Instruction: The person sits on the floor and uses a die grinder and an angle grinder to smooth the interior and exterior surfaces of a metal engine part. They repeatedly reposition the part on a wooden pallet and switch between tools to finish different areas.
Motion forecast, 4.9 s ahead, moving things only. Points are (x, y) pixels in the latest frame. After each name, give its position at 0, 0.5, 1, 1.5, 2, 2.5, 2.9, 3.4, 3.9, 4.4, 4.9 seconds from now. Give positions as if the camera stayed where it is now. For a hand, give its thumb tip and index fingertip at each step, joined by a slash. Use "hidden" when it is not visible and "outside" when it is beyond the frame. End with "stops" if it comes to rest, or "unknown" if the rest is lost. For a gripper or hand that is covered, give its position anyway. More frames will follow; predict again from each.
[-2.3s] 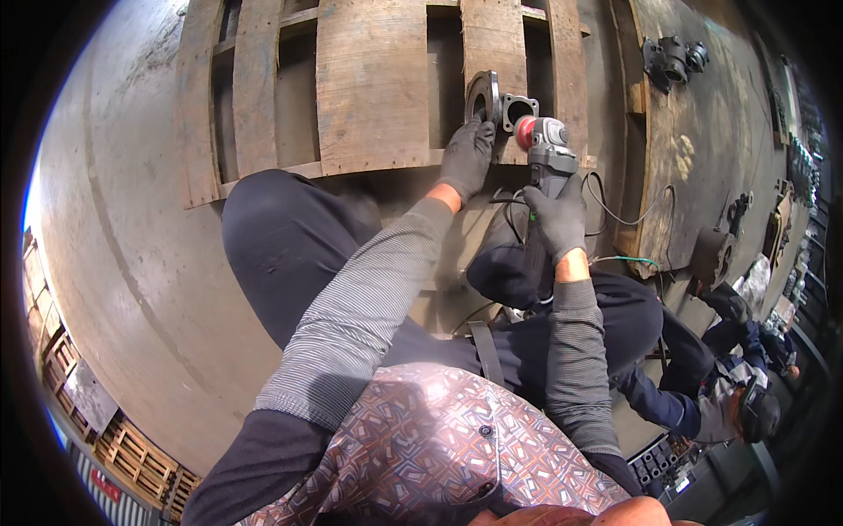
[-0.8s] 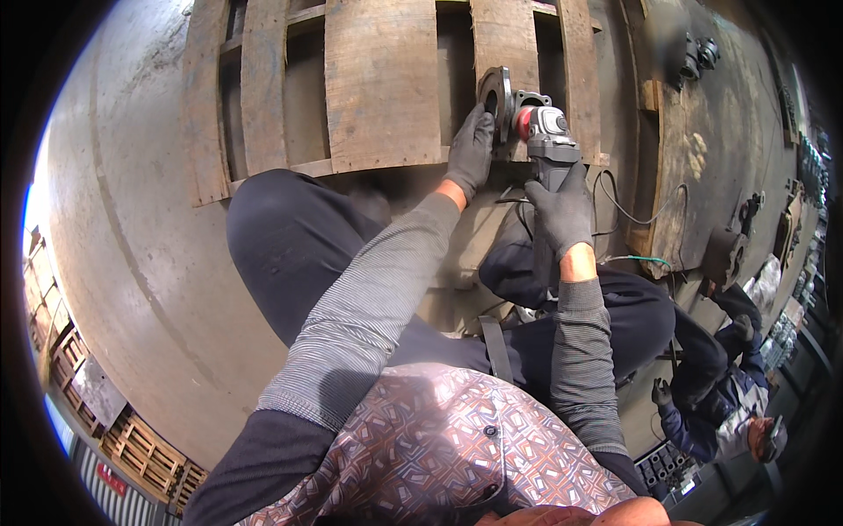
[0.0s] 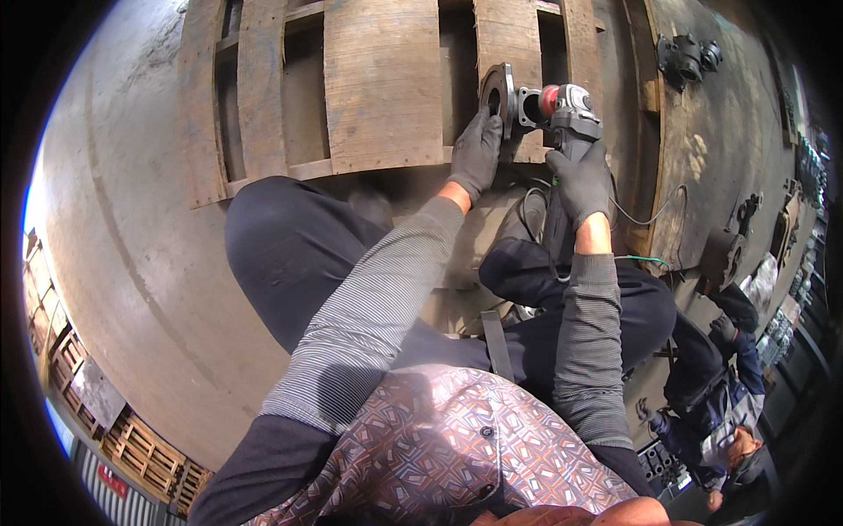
angle grinder with red wire cup brush: (570, 156) (556, 161) (568, 157) (562, 150) (575, 169) (557, 192) (548, 190) (553, 192) (555, 169) (562, 188) (574, 183)
right hand: (551, 154)/(588, 146) (537, 168)/(572, 155) (550, 160)/(584, 149) (542, 156)/(577, 147) (555, 172)/(588, 163) (537, 197)/(572, 186) (532, 197)/(569, 182) (537, 200)/(570, 187) (536, 178)/(570, 164) (545, 193)/(580, 182) (557, 180)/(585, 174)

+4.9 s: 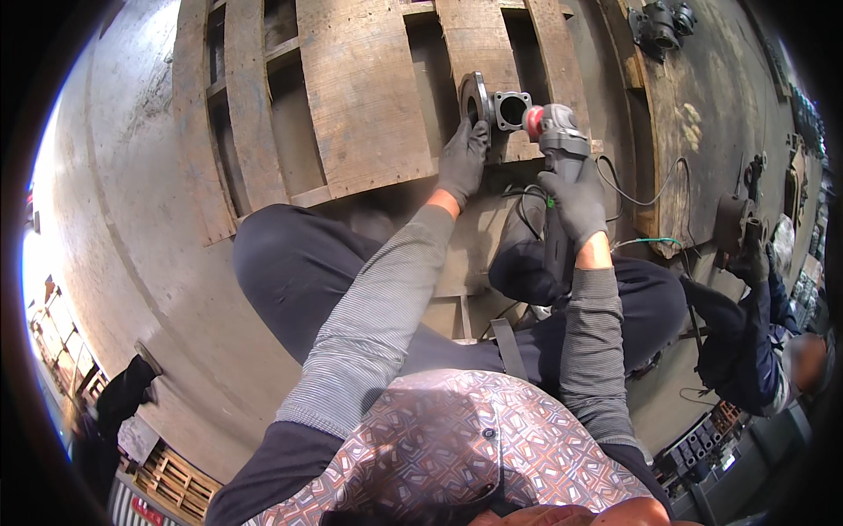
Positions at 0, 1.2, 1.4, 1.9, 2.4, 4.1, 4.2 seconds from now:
angle grinder with red wire cup brush: (562, 174) (678, 164) (675, 164) (571, 162) (513, 158) (480, 145) (487, 144)
flanged metal engine part: (491, 108) (455, 124) (447, 133) stops
left hand: (485, 124)/(472, 117) (438, 154)/(455, 140) (438, 162)/(451, 146) (527, 182)/(531, 193) (504, 191)/(521, 184) (482, 180)/(493, 169) (487, 181)/(495, 172)
right hand: (544, 173)/(573, 163) (713, 131)/(679, 114) (711, 127)/(675, 113) (558, 132)/(562, 128) (481, 152)/(522, 140) (450, 141)/(497, 119) (453, 139)/(499, 120)

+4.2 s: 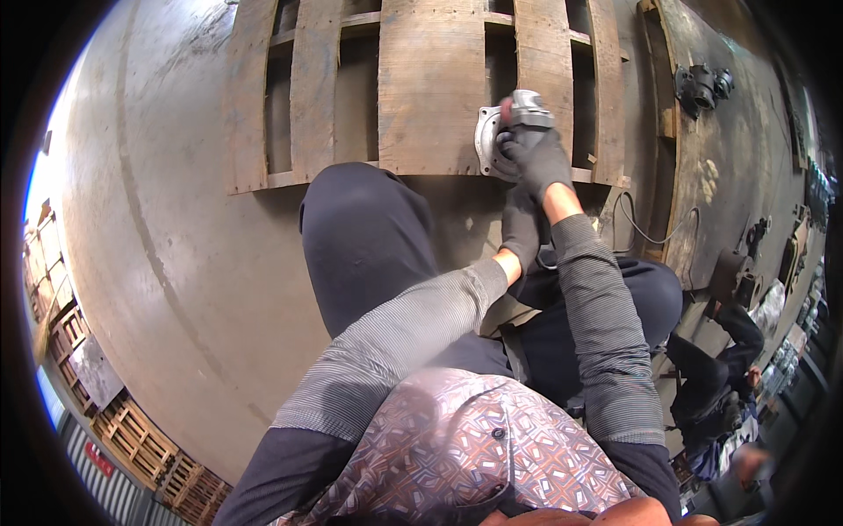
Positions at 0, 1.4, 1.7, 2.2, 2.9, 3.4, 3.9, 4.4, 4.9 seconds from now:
angle grinder with red wire cup brush: (536, 158) (518, 174) (513, 179) (527, 205) (513, 203) (518, 211) (513, 208) (523, 214) (529, 228)
left hand: (527, 191)/(535, 185) (504, 203)/(529, 197) (502, 215)/(522, 209) (519, 244)/(526, 238) (508, 236)/(520, 231) (517, 259)/(526, 252) (510, 243)/(524, 236) (524, 264)/(528, 256) (517, 277)/(524, 268)
right hand: (511, 146)/(552, 139) (487, 169)/(526, 150) (481, 178)/(524, 159) (496, 203)/(539, 184) (484, 196)/(522, 178) (491, 212)/(528, 197) (486, 204)/(523, 184) (496, 216)/(532, 199) (499, 232)/(532, 213)

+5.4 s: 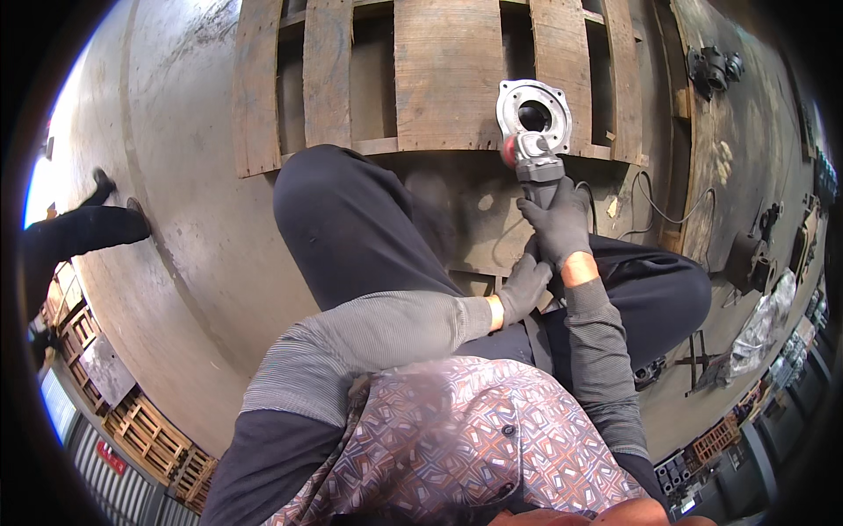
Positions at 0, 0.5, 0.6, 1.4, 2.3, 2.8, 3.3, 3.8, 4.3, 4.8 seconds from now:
angle grinder with red wire cup brush: (548, 203) (541, 207) (549, 207) (548, 197) (573, 212) (574, 207) (577, 206) (590, 176) (592, 177) (590, 164)
left hand: (539, 275)/(546, 264) (565, 273)/(548, 244) (567, 272)/(552, 248) (570, 269)/(563, 241) (575, 274)/(569, 247) (577, 273)/(574, 242) (583, 270)/(583, 252) (602, 250)/(597, 218) (603, 236)/(606, 216) (598, 242)/(600, 207)
right hand: (524, 205)/(557, 187) (517, 206)/(551, 188) (523, 204)/(557, 189) (521, 197)/(555, 182) (550, 205)/(583, 196) (550, 203)/(584, 194) (554, 194)/(590, 189) (569, 167)/(602, 165) (571, 168)/(603, 163) (569, 157)/(601, 155)

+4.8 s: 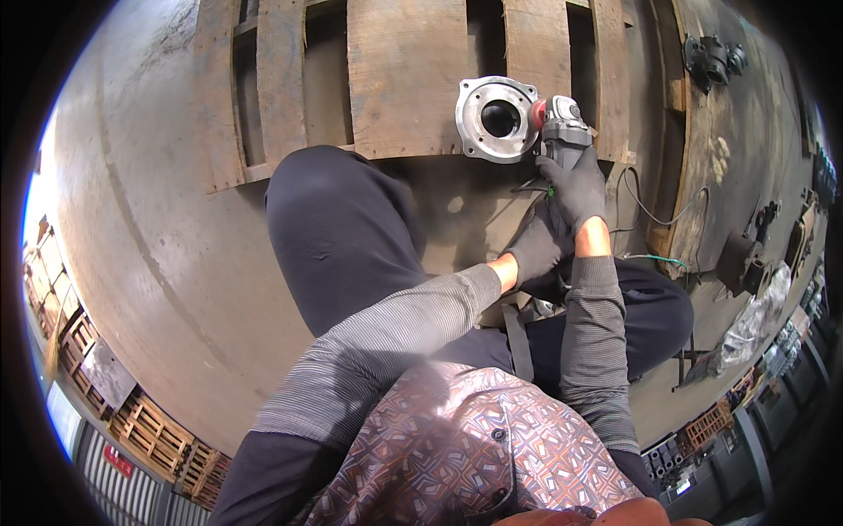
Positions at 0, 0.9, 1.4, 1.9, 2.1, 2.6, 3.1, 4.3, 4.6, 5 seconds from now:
angle grinder with red wire cup brush: (566, 167) (563, 146) (565, 149) (564, 147) (564, 147) (535, 130) (521, 129) (527, 150) (524, 152) (521, 159)
left hand: (573, 252)/(577, 214) (577, 217)/(575, 186) (587, 221)/(577, 190) (581, 215)/(576, 185) (580, 220)/(572, 188) (566, 208)/(553, 170) (559, 200)/(530, 167) (559, 218)/(530, 188) (550, 218)/(530, 191) (549, 227)/(527, 198)
right hand: (542, 162)/(579, 156) (536, 136)/(578, 130) (536, 139)/(580, 133) (535, 138)/(575, 133) (536, 139)/(579, 134) (509, 127)/(551, 114) (492, 126)/(536, 109) (485, 142)/(542, 130) (488, 146)/(539, 130) (493, 162)/(534, 140)

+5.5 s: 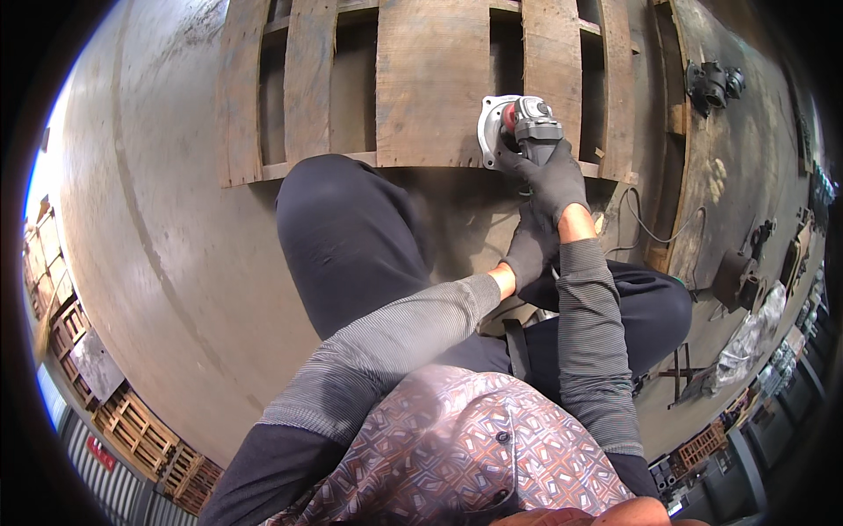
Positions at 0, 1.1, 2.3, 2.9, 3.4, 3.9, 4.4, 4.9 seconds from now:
angle grinder with red wire cup brush: (545, 166) (536, 170) (535, 170) (541, 164) (557, 177) (554, 173) (557, 178) (553, 199)
left hand: (560, 225)/(551, 203) (559, 237)/(542, 213) (558, 241)/(548, 214) (555, 233)/(548, 210) (565, 247)/(571, 224) (567, 238)/(566, 213) (574, 245)/(564, 220) (572, 267)/(549, 237)
right hand: (509, 159)/(557, 151) (509, 170)/(549, 153) (513, 175)/(548, 156) (511, 161)/(554, 148) (535, 175)/(569, 164) (528, 167)/(568, 157) (533, 173)/(570, 162) (528, 194)/(567, 182)

